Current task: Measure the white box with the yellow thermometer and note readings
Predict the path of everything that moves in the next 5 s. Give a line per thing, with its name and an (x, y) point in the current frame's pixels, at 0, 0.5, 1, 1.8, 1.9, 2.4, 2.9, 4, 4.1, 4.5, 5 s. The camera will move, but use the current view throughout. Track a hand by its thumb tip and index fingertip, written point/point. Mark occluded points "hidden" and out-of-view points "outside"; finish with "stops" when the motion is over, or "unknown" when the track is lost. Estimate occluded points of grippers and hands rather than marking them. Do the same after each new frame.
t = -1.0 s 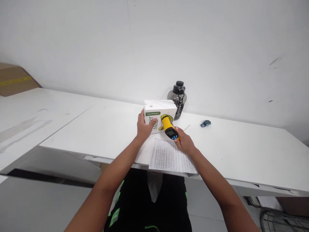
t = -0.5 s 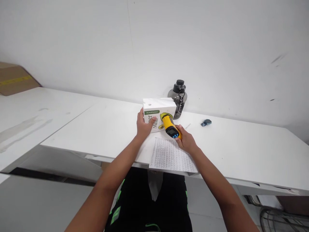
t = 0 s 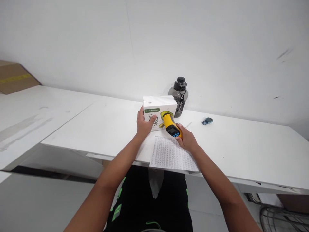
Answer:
white box with avocado picture: (159, 113) (159, 112) (159, 112) (150, 110) stops
yellow infrared thermometer: (171, 126) (172, 126) (176, 124) (195, 115) (195, 115) (193, 115) (191, 116) (187, 122) stops
blue pen: hidden hidden hidden (174, 128) (174, 128) (174, 128) (174, 128) (174, 128) (174, 128) (174, 128) (187, 119)
left hand: (155, 115)/(147, 107) (155, 115)/(147, 107) (155, 114)/(145, 107) (148, 108)/(142, 107) (148, 108)/(142, 107) (148, 108)/(142, 107) (148, 108)/(141, 107) (153, 112)/(137, 106) (153, 112)/(137, 106) (155, 116)/(137, 106) (171, 134)/(169, 131)
right hand: (175, 137)/(176, 122) (175, 137)/(177, 123) (177, 135)/(181, 120) (192, 122)/(202, 115) (192, 122)/(201, 115) (191, 122)/(201, 114) (189, 122)/(198, 114) (185, 126)/(188, 120) (182, 127)/(183, 123) (180, 130)/(179, 130) (187, 122)/(185, 125)

